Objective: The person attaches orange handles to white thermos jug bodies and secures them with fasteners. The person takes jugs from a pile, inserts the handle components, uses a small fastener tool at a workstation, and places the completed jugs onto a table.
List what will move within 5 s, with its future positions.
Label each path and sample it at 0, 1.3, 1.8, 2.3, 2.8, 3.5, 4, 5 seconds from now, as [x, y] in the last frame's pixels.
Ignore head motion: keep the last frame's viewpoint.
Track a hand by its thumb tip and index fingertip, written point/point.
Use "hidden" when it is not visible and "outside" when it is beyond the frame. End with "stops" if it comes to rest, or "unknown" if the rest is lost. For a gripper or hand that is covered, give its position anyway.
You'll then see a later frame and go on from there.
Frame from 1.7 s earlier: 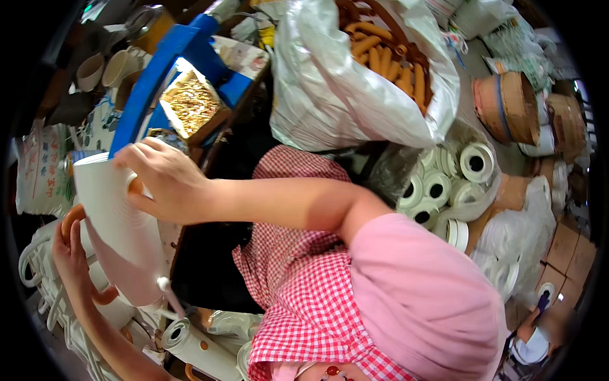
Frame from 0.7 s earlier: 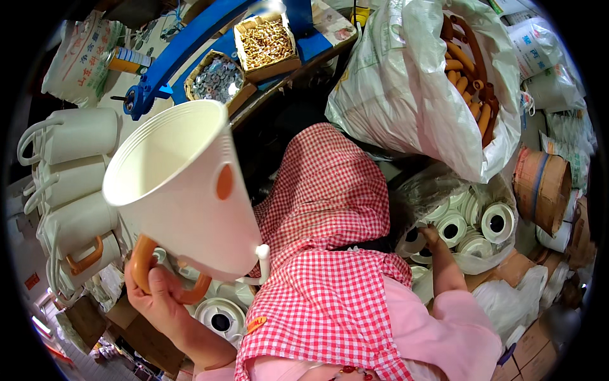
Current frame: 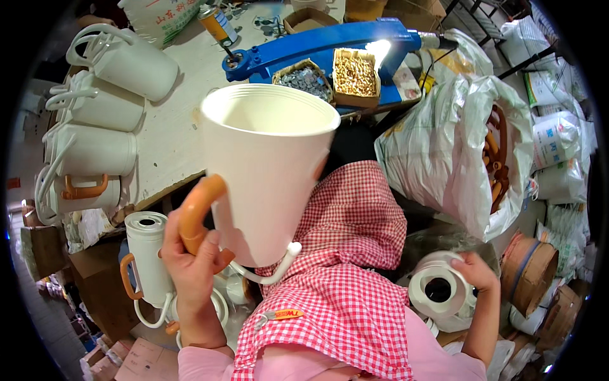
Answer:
white thermos jug with orange handle: [265, 176] [286, 199] [341, 200] [124, 251] [160, 291] [151, 277] stops
round white jug base: [440, 284] [356, 130] [423, 151] [118, 168] [180, 258] [171, 261] stops
white thermos jug body: [135, 67] [135, 67] [135, 67] [135, 67] [135, 67] [135, 67] [135, 67] [116, 85]
left hand: [214, 234]/[200, 201] [304, 252]/[303, 226] [304, 254]/[309, 233] [133, 319]/[123, 317] [181, 342]/[163, 323] [251, 255]/[240, 246] [235, 224]/[235, 222] [75, 107]/[69, 106]
right hand: [450, 264]/[447, 266] [355, 163]/[364, 138] [441, 75]/[419, 84] [354, 95]/[333, 105] [354, 155]/[347, 158] [350, 198]/[348, 198] [362, 79]/[363, 76] [271, 172]/[269, 167]

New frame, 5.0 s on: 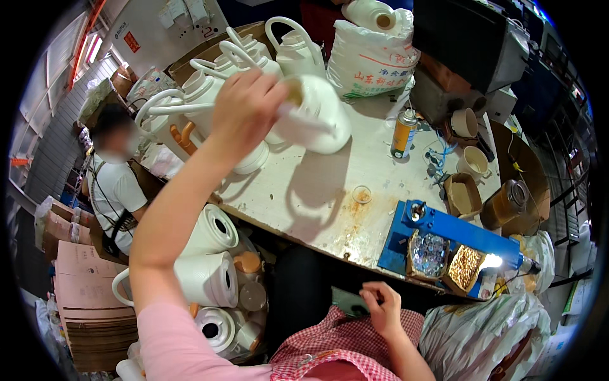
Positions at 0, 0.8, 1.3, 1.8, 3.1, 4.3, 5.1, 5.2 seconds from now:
white thermos jug body: [316, 114] [346, 326] [340, 329] [344, 335] [351, 329] [354, 325] [310, 268] [311, 262]
left hand: [283, 102]/[280, 95] [296, 301]/[292, 281] [280, 309]/[282, 293] [285, 326]/[286, 304] [302, 307]/[301, 287] [304, 300]/[303, 281] [210, 233]/[224, 235] [211, 228]/[227, 229]
right hand: [366, 292]/[367, 287] [452, 301]/[452, 300] [461, 263]/[462, 263] [465, 259]/[468, 258] [427, 195]/[430, 192] [445, 216]/[448, 213] [384, 284]/[379, 274] [375, 282]/[375, 268]

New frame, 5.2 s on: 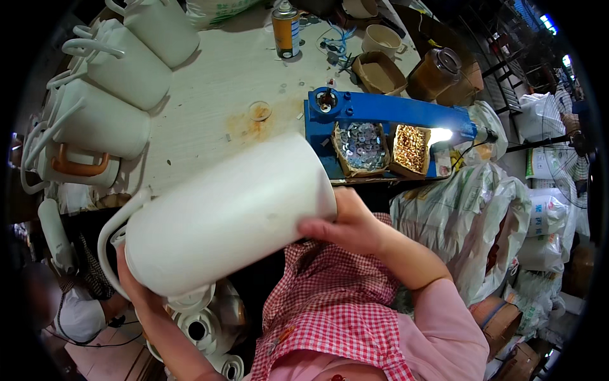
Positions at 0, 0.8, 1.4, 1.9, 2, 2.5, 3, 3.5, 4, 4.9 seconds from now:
white thermos jug body: [231, 216] [357, 105] [358, 108] [389, 112] [377, 116] [367, 112] [368, 110] [388, 116] [375, 111] [356, 123]
orange curved handle: hidden hidden hidden hidden hidden hidden [522, 242] [397, 273] [388, 310] [414, 96]
left hand: [121, 244]/[136, 234] [245, 86]/[259, 95] [254, 84]/[268, 98] [319, 90]/[312, 60] [324, 94]/[319, 63] [312, 86]/[308, 60] [313, 81]/[309, 58] [339, 92]/[330, 63] [346, 98]/[327, 63] [357, 102]/[334, 67]
right hand: [306, 211]/[299, 193] [450, 116]/[440, 103] [453, 115]/[443, 104] [440, 114]/[446, 107] [474, 157]/[481, 150] [487, 214]/[488, 212] [524, 216]/[521, 223] [400, 260]/[413, 236] [378, 319]/[383, 303] [362, 58]/[372, 65]

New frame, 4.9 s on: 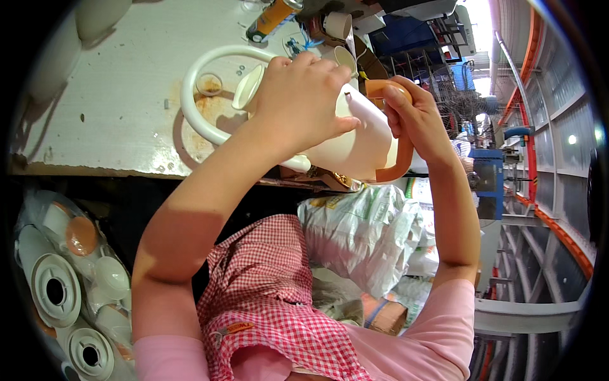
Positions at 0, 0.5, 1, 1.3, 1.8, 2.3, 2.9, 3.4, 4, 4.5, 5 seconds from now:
white thermos jug body: [338, 133] [339, 144] [340, 145] [342, 146] [348, 142] [348, 139] [345, 139] [268, 88] [171, 162] [181, 155] [181, 156]
orange curved handle: [403, 133] [398, 138] [398, 138] [404, 122] [384, 94] [381, 94] [394, 110] outside [107, 115] [104, 109] [99, 110]
left hand: [347, 117]/[341, 78] [353, 119]/[343, 82] [353, 119]/[344, 82] [353, 116]/[344, 79] [346, 117]/[341, 84] [344, 114]/[342, 84] [384, 111]/[374, 87] outside [77, 171]/[57, 155] [69, 182]/[49, 162] [66, 187]/[46, 164]
right hand: [382, 89]/[374, 94] [375, 86]/[368, 99] [375, 81]/[367, 100] [365, 93]/[374, 96] [357, 99]/[368, 94] [354, 97]/[365, 96] [401, 154]/[385, 145] [366, 176]/[360, 174] [342, 170]/[344, 169] [333, 93]/[330, 86] [337, 95]/[332, 90]

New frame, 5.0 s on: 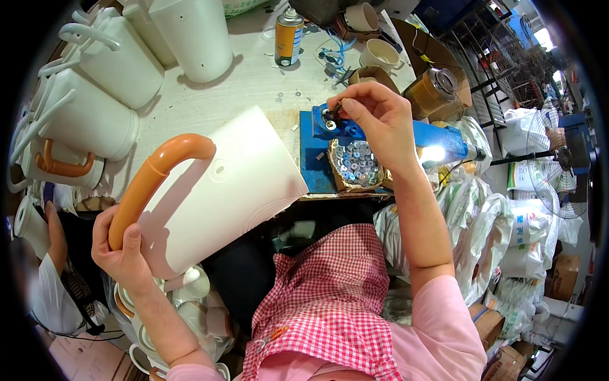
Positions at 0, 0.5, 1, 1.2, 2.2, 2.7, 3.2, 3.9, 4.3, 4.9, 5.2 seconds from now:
white thermos jug body: [221, 190] [224, 190] [218, 192] [218, 195] [278, 133] [300, 125] [294, 131] [302, 137] [307, 135] [316, 140] [294, 135]
orange curved handle: [150, 173] [146, 164] [140, 166] [138, 172] [230, 71] [269, 60] [304, 52] [316, 78] [321, 79] [319, 75] [276, 62]
small silver washer: hidden hidden [351, 148] [363, 139] hidden hidden hidden hidden hidden hidden hidden
left hand: [134, 223]/[123, 209] [124, 223]/[115, 207] [124, 223]/[114, 208] [130, 221]/[119, 205] [194, 104]/[173, 93] [238, 77]/[217, 70] [314, 60]/[292, 53] [328, 86]/[303, 79] [332, 91]/[300, 79] [327, 84]/[301, 74] [289, 64]/[280, 62]
right hand: [346, 100]/[340, 96] [354, 162]/[351, 158] [356, 156]/[356, 150] [369, 146]/[371, 138] [359, 134]/[342, 115] [369, 127]/[352, 114] [360, 119]/[340, 116] [356, 117]/[337, 108] [356, 116]/[339, 103] [355, 117]/[341, 111] [343, 119]/[335, 117]

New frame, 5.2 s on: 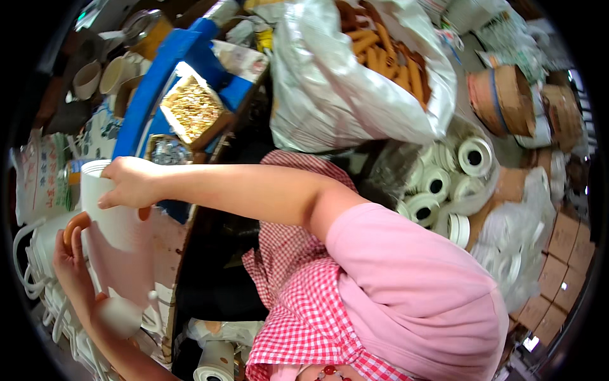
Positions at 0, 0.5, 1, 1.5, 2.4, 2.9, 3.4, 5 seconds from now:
white thermos jug body: [119, 238] [197, 294] [290, 227] [290, 264] [221, 289] [248, 309] outside [134, 371]
orange curved handle: [74, 238] [146, 335] [262, 318] [265, 316] [251, 304] [250, 345] [130, 378] [128, 359]
round white jug base: [474, 156] [474, 156] [454, 151] [378, 144] [218, 212] [242, 240] [151, 348] [152, 343]
white thermos jug body: [59, 246] [59, 246] [59, 246] [59, 246] [59, 246] [59, 246] [59, 246] [270, 253]
left hand: [74, 233]/[77, 228] [132, 321]/[124, 305] [232, 302]/[207, 285] [265, 305]/[244, 289] [284, 293]/[259, 290] [277, 316]/[245, 315] [139, 341]/[137, 341] [228, 313]/[207, 299]
right hand: [105, 208]/[114, 196] [445, 159]/[450, 156] [457, 153]/[466, 147] [414, 192]/[387, 115] [261, 209]/[240, 177] [209, 100]/[198, 135] [126, 186]/[133, 194] [182, 158]/[184, 154]

